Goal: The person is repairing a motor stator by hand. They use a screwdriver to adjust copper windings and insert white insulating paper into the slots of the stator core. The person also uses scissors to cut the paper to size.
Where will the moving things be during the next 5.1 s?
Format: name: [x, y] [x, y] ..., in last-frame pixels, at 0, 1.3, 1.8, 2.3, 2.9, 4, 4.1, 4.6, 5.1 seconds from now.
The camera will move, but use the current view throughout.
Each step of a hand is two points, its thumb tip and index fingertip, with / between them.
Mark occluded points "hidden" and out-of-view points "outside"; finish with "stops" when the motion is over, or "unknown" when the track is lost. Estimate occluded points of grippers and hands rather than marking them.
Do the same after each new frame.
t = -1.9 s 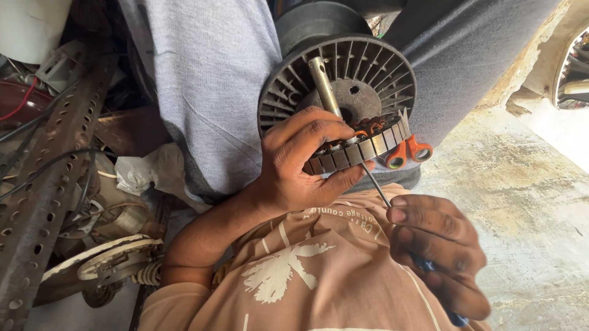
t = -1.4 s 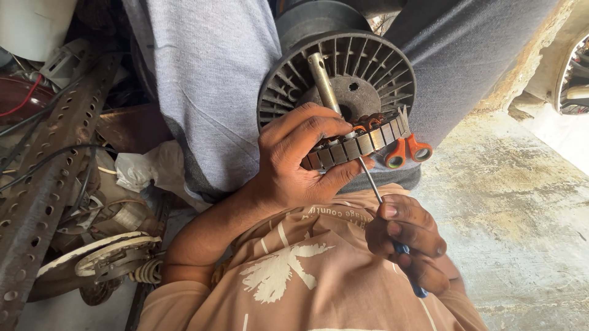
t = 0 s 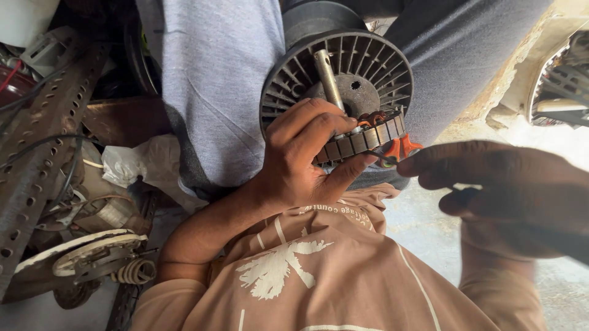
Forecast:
motor stator with copper windings and shaft: [356, 136] [347, 138] [344, 139] [343, 138] [344, 131] [343, 121] stops
blue-handled screwdriver: [479, 200] [497, 234] [393, 185] [389, 186] [411, 215] [451, 52] [436, 43] [447, 44] [444, 49]
left hand: [374, 158]/[350, 128] [354, 160]/[337, 131] [359, 161]/[337, 137] [357, 166]/[337, 136] [357, 166]/[336, 133] [356, 164]/[346, 129] [356, 164]/[346, 130] [360, 167]/[342, 132] [356, 162]/[346, 126]
right hand: [452, 204]/[423, 172] [455, 235]/[441, 209] [438, 237]/[451, 226] [419, 232]/[429, 224] [434, 234]/[437, 226] [423, 50]/[437, 72] [417, 39]/[431, 48] [442, 31]/[446, 38] [433, 44]/[446, 38]

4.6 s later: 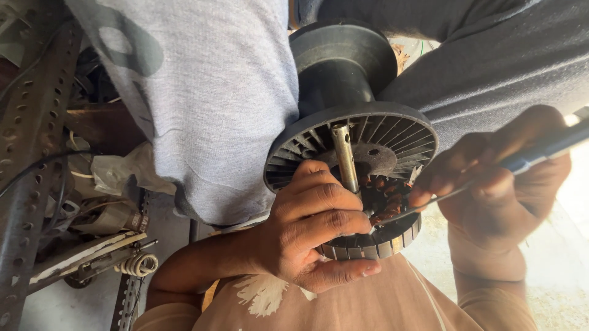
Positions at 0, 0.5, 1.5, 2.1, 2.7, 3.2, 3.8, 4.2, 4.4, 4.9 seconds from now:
motor stator with copper windings and shaft: [364, 217] [366, 213] [381, 228] [382, 254] [362, 245] [368, 244] [369, 265] [374, 235] [377, 228] [379, 246]
blue-handled screwdriver: [497, 171] [493, 183] [435, 146] [539, 296] [489, 270] outside outside [424, 138] [415, 150] [411, 147]
left hand: [376, 276]/[361, 231] [372, 269]/[366, 225] [376, 224]/[365, 215] [382, 265]/[392, 234] [372, 240]/[357, 242] [373, 241]/[355, 247] [368, 277]/[355, 250] [374, 231]/[367, 221] [377, 229]/[365, 221] [396, 276]/[394, 264]
right hand: [498, 164]/[496, 153] [485, 183]/[497, 159] [430, 167]/[449, 160] [496, 321]/[551, 307] [441, 312]/[466, 303] outside [450, 267]/[440, 271] [429, 165]/[442, 149] [428, 161]/[445, 141] [399, 273]/[416, 275]

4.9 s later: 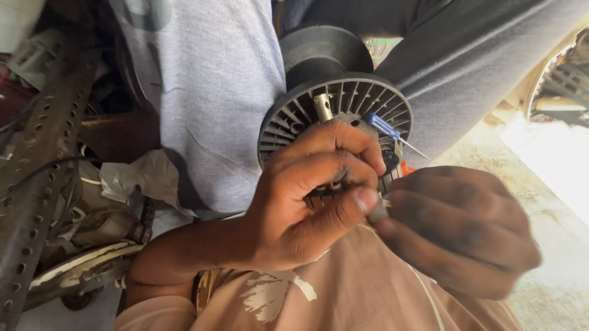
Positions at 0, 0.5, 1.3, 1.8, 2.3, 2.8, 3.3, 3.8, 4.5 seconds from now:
motor stator with copper windings and shaft: [354, 175] [357, 192] [352, 189] [355, 186] [351, 185] [355, 183] [355, 181] [350, 179] [348, 174]
small folded white paper piece: [377, 211] [372, 216] [357, 216] [377, 207] hidden hidden hidden hidden hidden
left hand: [369, 194]/[370, 194] [346, 215]/[347, 187] [341, 207]/[347, 184] [346, 202]/[353, 178] [342, 204]/[346, 181] [346, 206]/[348, 185] [344, 203]/[348, 183] [337, 207]/[341, 180] [342, 203]/[345, 176]
right hand: [383, 221]/[395, 214] [382, 219]/[388, 226] [367, 216]/[366, 211] [376, 215]/[376, 217] [376, 207]/[372, 212] [370, 210]/[370, 207] [369, 207]/[361, 201] [352, 206]/[361, 208] [370, 210]/[402, 196]

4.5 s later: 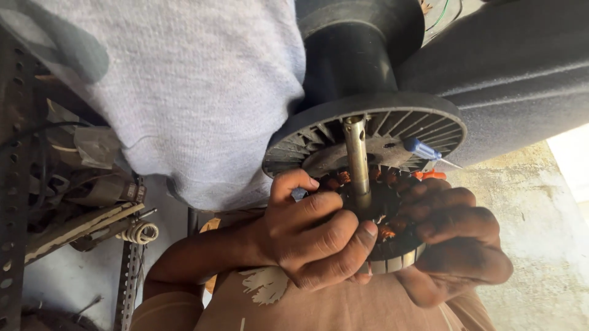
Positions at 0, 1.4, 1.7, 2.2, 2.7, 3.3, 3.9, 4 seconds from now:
motor stator with copper windings and shaft: [372, 219] [381, 267] [396, 278] stops
orange-handled scissors: [429, 174] [429, 174] [437, 169] [415, 162] [367, 204] [354, 226] stops
long white insulating paper strip: hidden [210, 319] [264, 295] [276, 322] outside outside outside outside
left hand: [364, 268]/[370, 230] [369, 292]/[365, 255] [325, 273]/[304, 266] [328, 297]/[314, 277] [350, 283]/[341, 266] [357, 286]/[351, 265] [352, 284]/[349, 264] [352, 284]/[349, 264]
right hand: [393, 265]/[434, 254] [451, 285]/[479, 253] [435, 223]/[447, 222] [403, 211]/[426, 209] [360, 252]/[361, 232] [353, 266]/[346, 247] [350, 259]/[344, 243] [348, 255]/[343, 241]

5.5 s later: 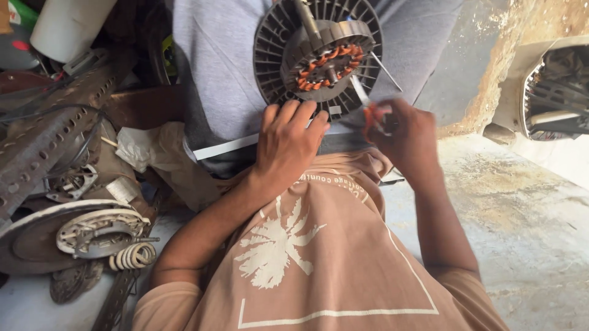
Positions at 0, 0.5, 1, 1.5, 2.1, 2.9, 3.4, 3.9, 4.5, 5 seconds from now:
long white insulating paper strip: [244, 143] [266, 156] stops
small white paper piece: [335, 110] [349, 124] [343, 145] [356, 163] [342, 166] [324, 170] [317, 158] [298, 156] [323, 159] [344, 169]
left hand: [326, 129]/[325, 115] [348, 127]/[344, 122] [347, 147]/[341, 147] [355, 165]/[348, 161] [358, 172]/[350, 169] [330, 173]/[322, 173] [316, 160]/[311, 163] [297, 161]/[296, 155] [322, 159]/[320, 160] [341, 162]/[342, 158]
right hand: [367, 128]/[376, 109] [362, 130]/[361, 120] [357, 148]/[351, 147] [361, 163]/[354, 159] [356, 165]/[354, 166] [326, 173]/[322, 173] [324, 169]/[329, 163] [310, 168]/[311, 162] [329, 158]/[326, 153] [352, 166]/[347, 159]

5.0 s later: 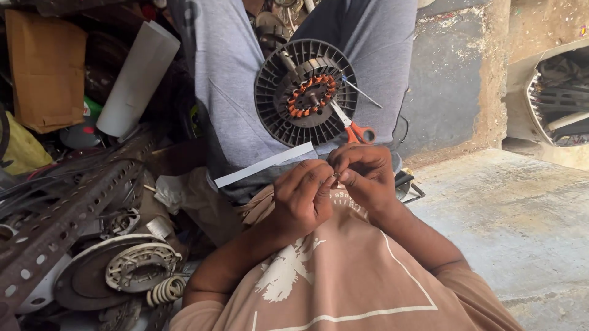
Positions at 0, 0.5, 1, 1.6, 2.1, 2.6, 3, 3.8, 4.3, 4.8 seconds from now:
motor stator with copper windings and shaft: [308, 89] [308, 89] [308, 89] [308, 89] [308, 89] [304, 62] [306, 68] [302, 75] stops
small white paper piece: [335, 178] [335, 174] [333, 167] [326, 154] [327, 126] [321, 75] [317, 81] [312, 91] [315, 102] [318, 114]
left hand: [330, 171]/[328, 167] [327, 170]/[325, 170] [330, 165]/[327, 167] [319, 152]/[319, 152] [322, 126]/[314, 116] [305, 82]/[303, 66] [307, 89]/[304, 75] [307, 92]/[303, 75] [310, 97]/[304, 78] [312, 110]/[306, 105]
right hand: [342, 175]/[339, 171] [343, 175]/[339, 171] [337, 162]/[336, 161] [327, 159]/[330, 150] [331, 132]/[332, 125] [328, 73]/[327, 71] [322, 86]/[322, 78] [323, 88]/[314, 80] [320, 96]/[311, 85] [328, 125]/[353, 92]

